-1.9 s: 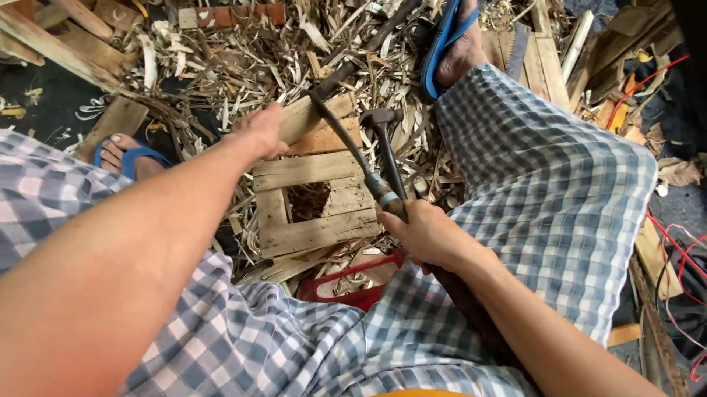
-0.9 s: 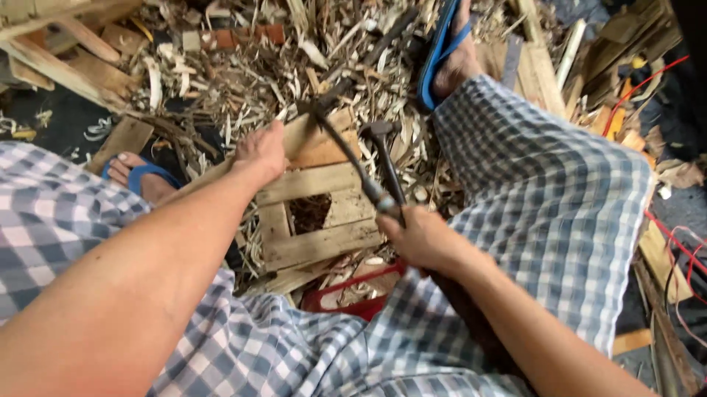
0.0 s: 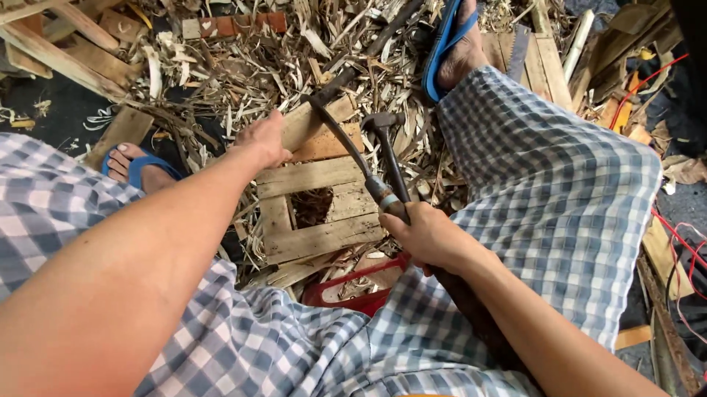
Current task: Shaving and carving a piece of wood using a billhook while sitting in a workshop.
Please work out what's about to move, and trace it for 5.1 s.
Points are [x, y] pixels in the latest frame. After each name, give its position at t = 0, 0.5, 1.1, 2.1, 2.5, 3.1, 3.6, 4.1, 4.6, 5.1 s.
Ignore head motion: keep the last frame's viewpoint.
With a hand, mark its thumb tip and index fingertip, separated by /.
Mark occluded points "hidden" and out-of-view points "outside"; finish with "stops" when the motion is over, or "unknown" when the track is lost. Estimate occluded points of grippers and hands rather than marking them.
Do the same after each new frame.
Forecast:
long-handled billhook: [409, 225] [409, 228] [456, 228] [392, 301] [387, 307] stops
notched wooden plank: [265, 143] [262, 152] [278, 109] outside [327, 82] [377, 126] [377, 132] [359, 116] [377, 147] [367, 153]
left hand: [282, 129]/[277, 142] [282, 114]/[276, 125] [299, 78]/[294, 87] outside [392, 73]/[364, 34] [407, 142]/[391, 110] [412, 156]/[395, 122] [394, 130]/[395, 90] [410, 156]/[406, 144] [411, 145]/[414, 155]
right hand: [382, 216]/[399, 237] [382, 222]/[401, 235] [420, 213]/[429, 222] [384, 267]/[384, 255] [509, 88]/[470, 73] [505, 80]/[490, 75] [491, 89]/[487, 99] [482, 112]/[480, 121] [486, 91]/[476, 106] [464, 110]/[475, 56]

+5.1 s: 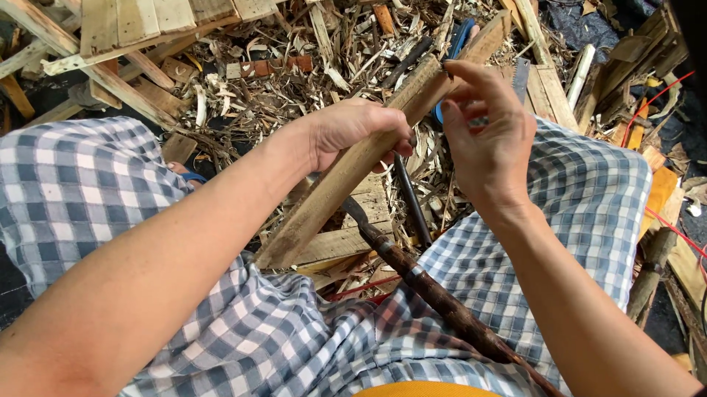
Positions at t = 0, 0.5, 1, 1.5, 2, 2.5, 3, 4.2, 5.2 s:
long-handled billhook: [391, 254] [391, 254] [391, 254] [472, 216] [467, 199] [421, 206] [417, 206] [410, 207] [399, 124]
notched wooden plank: [376, 143] [369, 144] [302, 88] [258, 79] [311, 156] [298, 172] [291, 177] stops
left hand: [409, 134]/[413, 145] [408, 130]/[412, 132] [329, 65]/[316, 44] [267, 44]/[252, 17] [337, 163]/[331, 146] [319, 178]/[309, 164] [318, 183]/[307, 154] [325, 173]/[300, 159] [324, 177]/[297, 162]
right hand: [449, 107]/[449, 64] [446, 121]/[448, 68] [386, 228]/[391, 265] [459, 197]/[447, 207] [444, 214]/[445, 195] [407, 232]/[410, 207] [400, 224]/[407, 210] [394, 227]/[410, 234] [393, 157]/[400, 169]

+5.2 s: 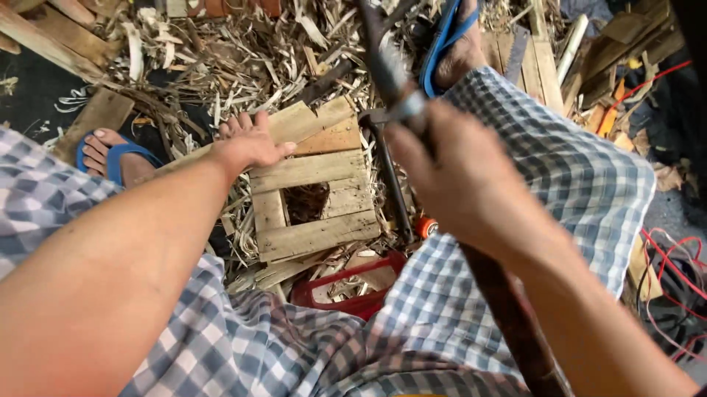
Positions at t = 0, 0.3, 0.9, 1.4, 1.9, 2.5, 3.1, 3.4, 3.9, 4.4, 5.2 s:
long-handled billhook: [431, 143] [397, 230] [396, 215] [398, 200] [401, 221] [402, 218] [403, 215] [402, 215] [399, 215] [400, 215] [410, 218]
right hand: [388, 148]/[395, 162] [370, 228]/[391, 233] [367, 210]/[387, 213] [373, 189]/[382, 202] [372, 223]/[394, 225] [373, 216]/[394, 225] [382, 174]/[405, 193] [374, 216]/[393, 223] [375, 211]/[391, 222] [376, 223]/[394, 222] [391, 221]/[401, 231]

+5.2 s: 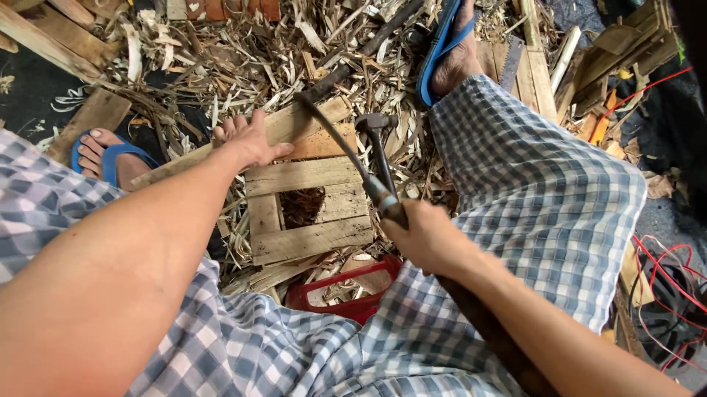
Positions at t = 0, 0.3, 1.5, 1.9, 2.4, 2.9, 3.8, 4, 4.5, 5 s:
long-handled billhook: [405, 226] [529, 73] [539, 94] [403, 227] [395, 224] [410, 225] [505, 100] [412, 240] [399, 222] [418, 210]
notched wooden plank: [243, 144] [239, 148] [250, 144] [250, 149] [247, 149] [248, 148] [252, 147] [258, 149] [244, 149] [259, 92]
left hand: [290, 144]/[262, 120] [288, 150]/[253, 124] [295, 145]/[264, 121] [293, 148]/[264, 118] [292, 143]/[264, 122] [293, 147]/[268, 122] [298, 145]/[266, 123] [298, 149]/[267, 125] [292, 139]/[265, 119] [288, 100]/[272, 72]
right hand: [386, 229]/[396, 239] [445, 64]/[467, 88] [438, 98]/[442, 114] [373, 234]/[394, 235] [372, 218]/[386, 228] [391, 225]/[401, 235] [442, 77]/[449, 100] [374, 237]/[395, 239] [373, 220]/[393, 226] [395, 212]/[403, 222]

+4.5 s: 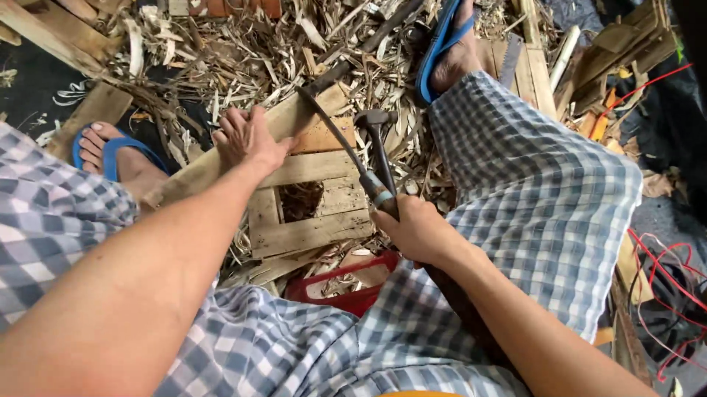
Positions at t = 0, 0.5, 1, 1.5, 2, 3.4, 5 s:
long-handled billhook: [399, 218] [418, 206] [453, 235] [451, 227] [412, 225] [411, 206] [392, 211]
notched wooden plank: [245, 149] [259, 92] [252, 73] [258, 115] [244, 132] [239, 138] [235, 142]
left hand: [292, 138]/[265, 119] [287, 99]/[271, 71] [282, 94]/[253, 31] [284, 124]/[277, 103] [267, 134]/[262, 129] [280, 134]/[267, 131] [249, 141]/[245, 118]
right hand: [373, 216]/[393, 222] [394, 207]/[402, 217] [429, 230]/[437, 252] [427, 216]/[431, 239] [394, 221]/[401, 239] [390, 196]/[395, 217] [379, 222]/[392, 220]

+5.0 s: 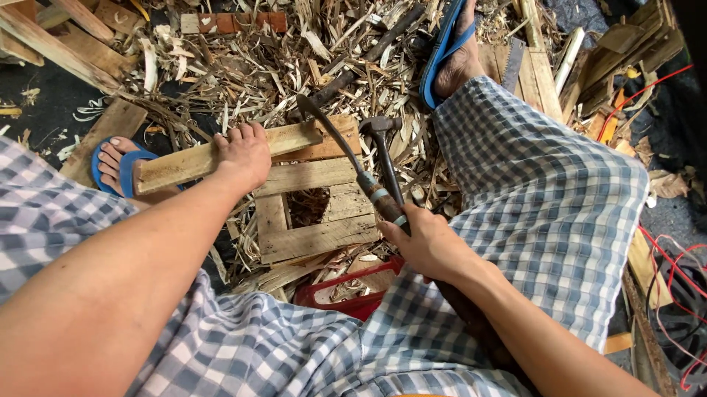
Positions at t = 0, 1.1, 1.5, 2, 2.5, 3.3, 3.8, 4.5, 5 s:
long-handled billhook: [394, 215] [394, 219] [430, 114] [396, 226] [393, 216] [394, 213] [394, 216] [399, 234] [405, 227]
left hand: [254, 151]/[250, 128] [268, 163]/[255, 139] [263, 163]/[251, 130] [254, 178]/[253, 132] [262, 181]/[256, 136] [251, 144]/[251, 132] [263, 136]/[258, 135] [275, 145]/[260, 136] [259, 141]/[259, 126]
right hand: [381, 226]/[395, 224] [389, 236]/[399, 243] [407, 153]/[415, 162] [391, 239]/[407, 233] [390, 230]/[407, 222] [385, 232]/[403, 231] [392, 235]/[406, 225] [390, 251]/[407, 250] [394, 258]/[415, 250]

